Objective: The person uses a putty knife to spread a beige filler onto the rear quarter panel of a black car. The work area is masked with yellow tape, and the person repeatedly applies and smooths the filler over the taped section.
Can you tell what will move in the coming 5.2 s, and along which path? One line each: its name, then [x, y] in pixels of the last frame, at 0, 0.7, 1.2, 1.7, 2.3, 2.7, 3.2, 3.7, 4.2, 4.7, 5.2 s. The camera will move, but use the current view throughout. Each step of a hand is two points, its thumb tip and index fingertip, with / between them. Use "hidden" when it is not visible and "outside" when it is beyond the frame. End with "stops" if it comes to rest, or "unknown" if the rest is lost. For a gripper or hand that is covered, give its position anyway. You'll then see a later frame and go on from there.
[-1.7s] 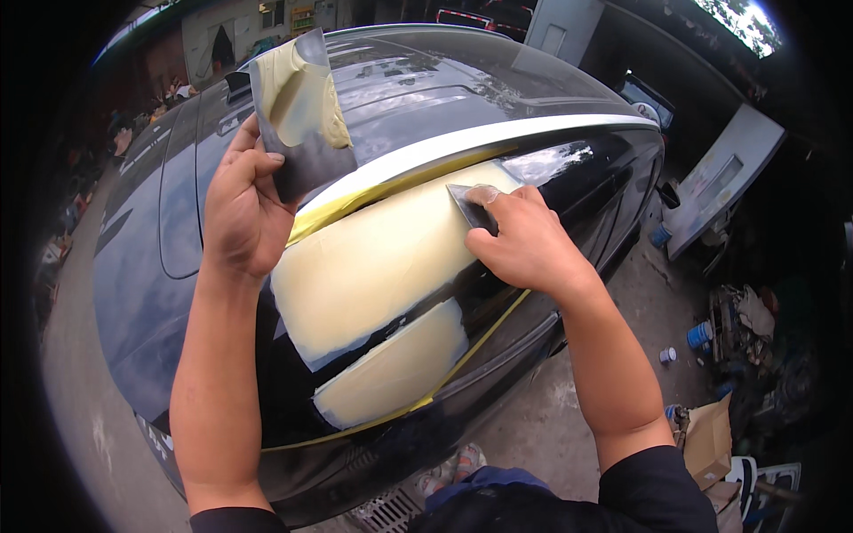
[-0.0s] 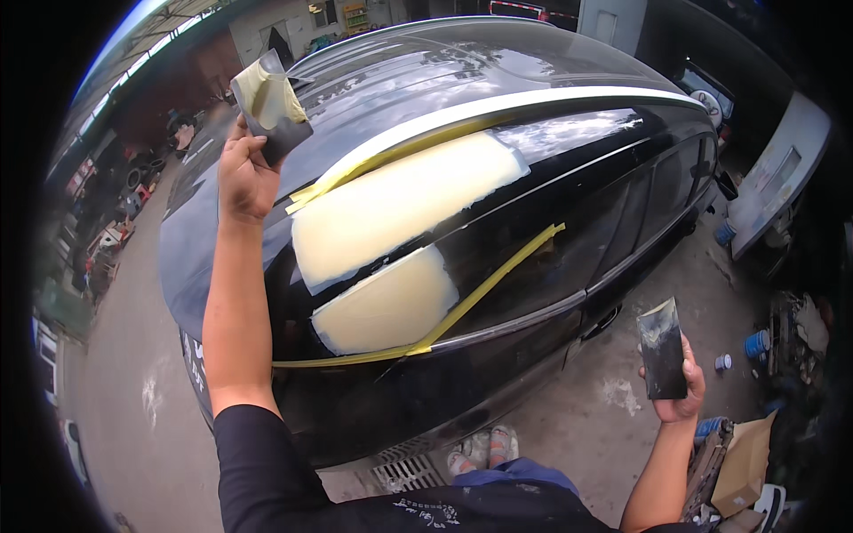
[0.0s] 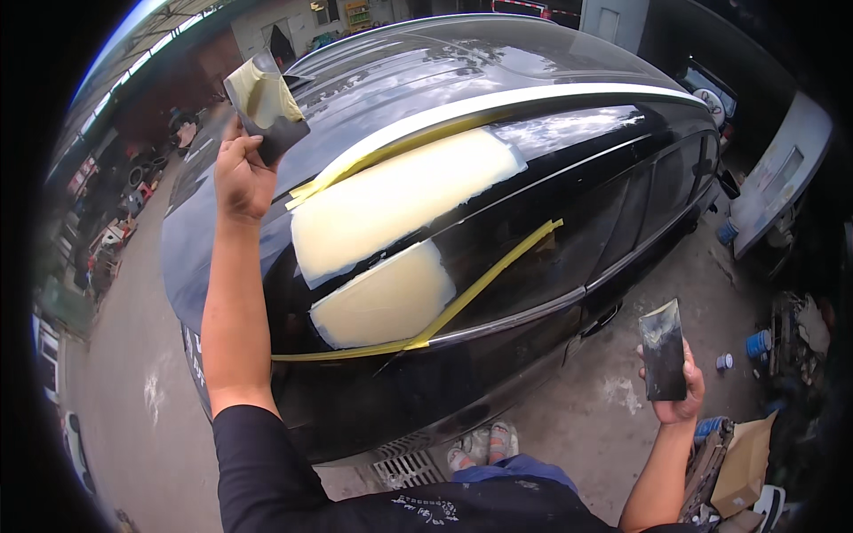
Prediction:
wide metal scraper loaded with beige filler: [267, 109] [475, 380] [432, 375] [504, 383] [502, 445] [495, 432] [443, 408] [223, 353] [226, 246] stops
narrow dark metal putty knife: [662, 350] [540, 417] [604, 363] [547, 425] [567, 449] [564, 382] [493, 415] [479, 365] [382, 325] [353, 315] [352, 318]
left hand: [255, 141]/[256, 106] [470, 420]/[456, 363] [454, 427]/[408, 368] [509, 447]/[506, 399] [484, 446]/[489, 411] [472, 456]/[471, 419] [454, 453]/[437, 415] [219, 379]/[203, 347] [213, 268]/[208, 244] stops
right hand: [689, 365]/[670, 325] [559, 449]/[551, 398] [619, 377]/[605, 323] [562, 429]/[567, 335] [600, 435]/[618, 422] [574, 406]/[565, 372] [511, 444]/[485, 434] [483, 393]/[475, 354] [391, 356]/[371, 320] [361, 345]/[336, 314] [360, 349]/[337, 321]

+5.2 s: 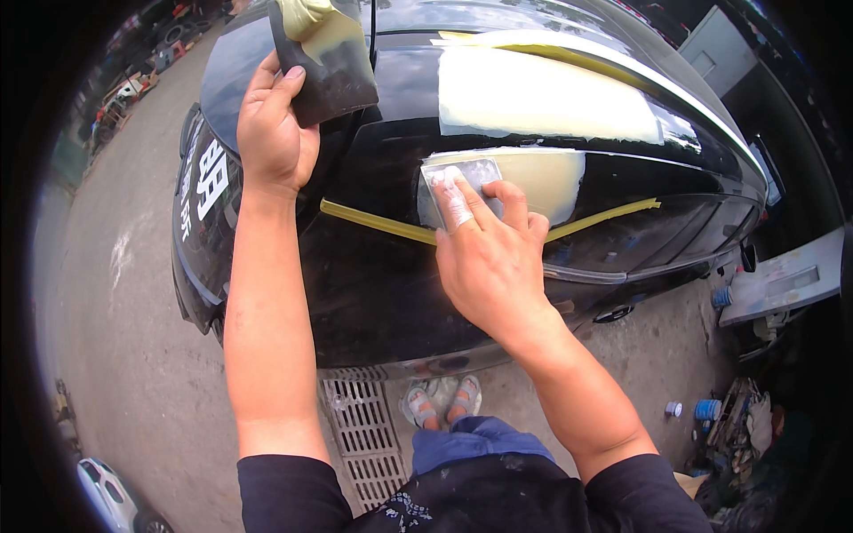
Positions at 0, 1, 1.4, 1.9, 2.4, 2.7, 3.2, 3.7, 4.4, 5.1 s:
wide metal scraper loaded with beige filler: [325, 56] [330, 66] [344, 94] [355, 98] hidden hidden hidden hidden hidden hidden
narrow dark metal putty knife: [464, 192] [463, 240] [476, 211] [486, 201] [504, 205] [502, 201] [498, 182] [499, 178] [490, 201] [476, 188]
left hand: [295, 69]/[303, 41] [293, 69]/[304, 41] [304, 61]/[314, 31] [301, 59]/[314, 29] [303, 56]/[316, 27] [303, 56]/[315, 27] [304, 57]/[315, 27] [302, 57]/[316, 25] [305, 50]/[316, 22] [306, 51]/[317, 22]
right hand: [452, 234]/[446, 187] [456, 276]/[441, 237] [481, 251]/[443, 223] [497, 250]/[461, 230] [504, 252]/[478, 238] [502, 253]/[472, 240] [510, 231]/[476, 232] [520, 223]/[484, 222] [501, 249]/[474, 234] [490, 243]/[461, 225]

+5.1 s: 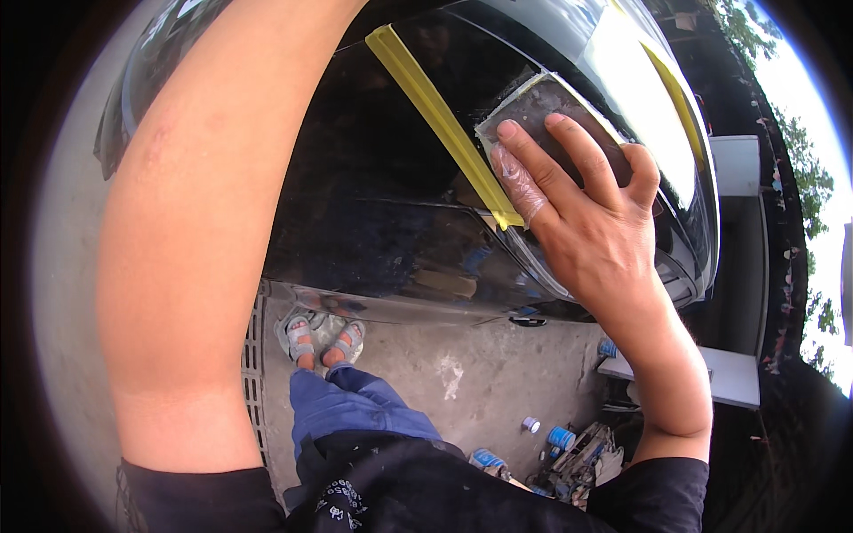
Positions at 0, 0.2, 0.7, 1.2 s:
narrow dark metal putty knife: [557, 139] [558, 186] [554, 163] [573, 173]
right hand: [531, 203]/[514, 167] [538, 239]/[520, 205] [522, 228]/[506, 190] [549, 226]/[544, 163]

